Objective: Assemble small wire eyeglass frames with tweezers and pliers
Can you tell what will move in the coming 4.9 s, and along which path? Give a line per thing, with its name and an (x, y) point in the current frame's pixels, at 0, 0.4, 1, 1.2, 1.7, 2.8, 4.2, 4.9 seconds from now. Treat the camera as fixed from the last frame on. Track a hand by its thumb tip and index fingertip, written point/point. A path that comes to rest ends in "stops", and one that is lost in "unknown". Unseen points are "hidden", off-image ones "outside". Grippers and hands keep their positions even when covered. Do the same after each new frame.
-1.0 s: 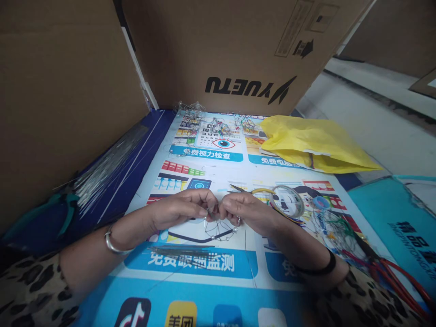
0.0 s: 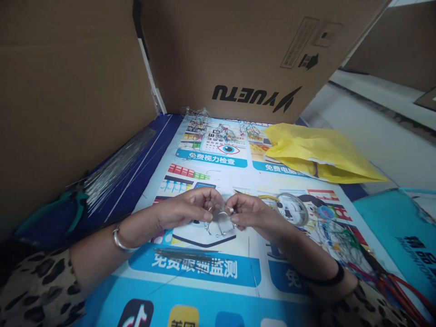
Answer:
silver wire frame with beads: (220, 219) (220, 215) (224, 215) (223, 212) (223, 215) (223, 215) (227, 214) (225, 211)
left hand: (213, 219)/(221, 206) (215, 209)/(222, 201) (215, 199)/(215, 196) (214, 198)/(214, 196) (214, 209)/(220, 213) (215, 208)/(212, 209) (225, 207)/(215, 205) (224, 204)/(215, 202)
right hand: (232, 219)/(228, 212) (230, 213)/(228, 207) (232, 202)/(232, 200) (233, 202)/(232, 200) (235, 204)/(227, 201) (237, 205)/(234, 208) (235, 209)/(231, 206) (250, 196)/(226, 190)

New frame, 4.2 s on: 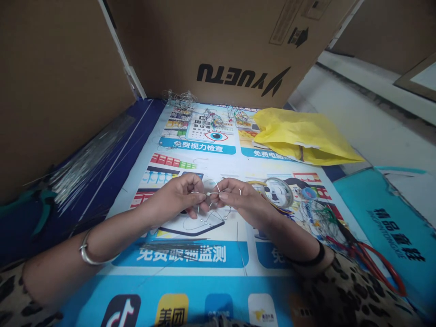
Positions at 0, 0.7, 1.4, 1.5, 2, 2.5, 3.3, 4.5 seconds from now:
silver wire frame with beads: (213, 202) (211, 199) (210, 194) (209, 195) (207, 196) (204, 193) (206, 200) (206, 197)
left hand: (211, 195)/(201, 194) (209, 191)/(200, 190) (208, 190)/(198, 189) (207, 188)/(197, 187) (198, 184)/(194, 184) (193, 183)/(194, 184) (198, 190)/(196, 188) (199, 192)/(197, 190)
right hand: (221, 196)/(217, 193) (236, 182)/(212, 177) (227, 184)/(217, 183) (223, 185)/(217, 186) (218, 189)/(213, 196) (216, 194)/(215, 198) (221, 198)/(217, 190) (220, 186)/(219, 193)

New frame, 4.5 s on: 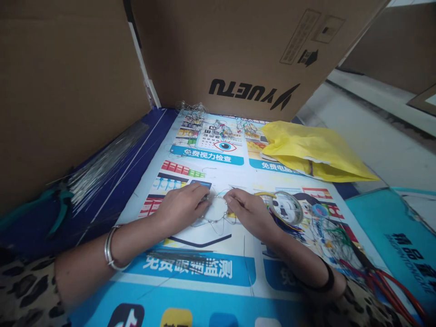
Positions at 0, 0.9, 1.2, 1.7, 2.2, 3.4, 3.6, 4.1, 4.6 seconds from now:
silver wire frame with beads: (214, 207) (218, 210) (216, 207) (220, 200) (221, 206) (214, 215) stops
left hand: (207, 201)/(205, 199) (208, 202)/(206, 199) (207, 200)/(207, 197) (215, 197)/(214, 187) (216, 204)/(207, 202) (215, 202)/(211, 209) (214, 202)/(209, 210) (217, 201)/(209, 210) (216, 198)/(207, 209)
right hand: (229, 197)/(227, 204) (229, 200)/(235, 216) (228, 204)/(225, 207) (238, 191)/(235, 199) (237, 194)/(235, 204) (226, 208)/(222, 212) (225, 210)/(218, 211) (220, 214)/(219, 201) (226, 209)/(220, 202)

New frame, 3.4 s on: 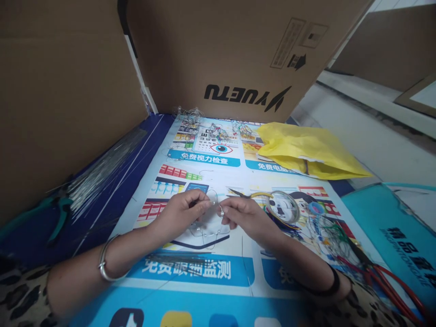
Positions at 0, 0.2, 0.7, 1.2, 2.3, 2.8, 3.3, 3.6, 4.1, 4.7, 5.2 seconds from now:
left hand: (211, 204)/(208, 211) (210, 203)/(206, 211) (213, 202)/(206, 212) (212, 199)/(204, 211) (211, 202)/(211, 198) (211, 199)/(210, 197) (212, 199)/(210, 198) (214, 202)/(213, 203) (214, 202)/(213, 202) stops
right hand: (222, 209)/(219, 213) (221, 211)/(214, 213) (217, 215)/(216, 202) (222, 210)/(217, 204) (221, 212)/(217, 202) (219, 215)/(217, 206) (223, 214)/(217, 202) (219, 223)/(213, 200) (219, 220)/(215, 205) (227, 201)/(223, 202) (228, 202)/(222, 199)

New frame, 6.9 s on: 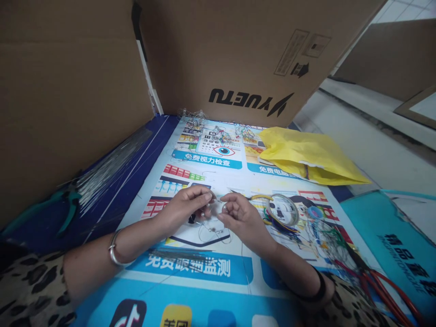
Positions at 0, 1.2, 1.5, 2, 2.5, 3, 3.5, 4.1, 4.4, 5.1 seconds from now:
left hand: (212, 195)/(214, 200) (208, 187)/(214, 199) (213, 192)/(215, 199) (217, 203)/(216, 201) (216, 205)/(215, 202) (215, 201)/(214, 202) (215, 201)/(215, 202) (213, 197)/(214, 198) (217, 205)/(213, 205) (217, 211)/(212, 208)
right hand: (219, 216)/(222, 202) (225, 206)/(225, 199) (225, 207)/(225, 200) (226, 207)/(226, 200) (226, 206)/(226, 199) (229, 202)/(226, 199) (228, 204)/(224, 203) (225, 208)/(225, 207) (230, 203)/(230, 202) (223, 211)/(224, 202)

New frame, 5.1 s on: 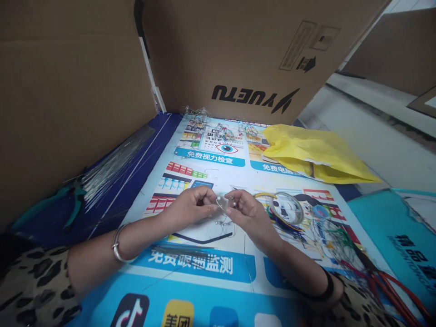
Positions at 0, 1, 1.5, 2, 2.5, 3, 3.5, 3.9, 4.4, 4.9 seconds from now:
silver wire frame with beads: (222, 207) (220, 203) (223, 203) (219, 203) (215, 199) (218, 200) (218, 204) (216, 207) (219, 209) (220, 205)
left hand: (219, 208)/(214, 206) (220, 201)/(218, 205) (218, 198)/(217, 196) (216, 197)/(212, 202) (213, 189)/(209, 194) (213, 189)/(210, 197) (215, 194)/(215, 202) (217, 200)/(215, 201) (217, 200)/(215, 206) (215, 204)/(215, 201)
right hand: (225, 209)/(226, 200) (216, 237)/(210, 225) (224, 210)/(226, 199) (230, 208)/(228, 210) (217, 244)/(213, 232) (226, 207)/(233, 186) (230, 205)/(230, 206) (224, 213)/(224, 210) (230, 207)/(230, 206) (231, 206)/(232, 204)

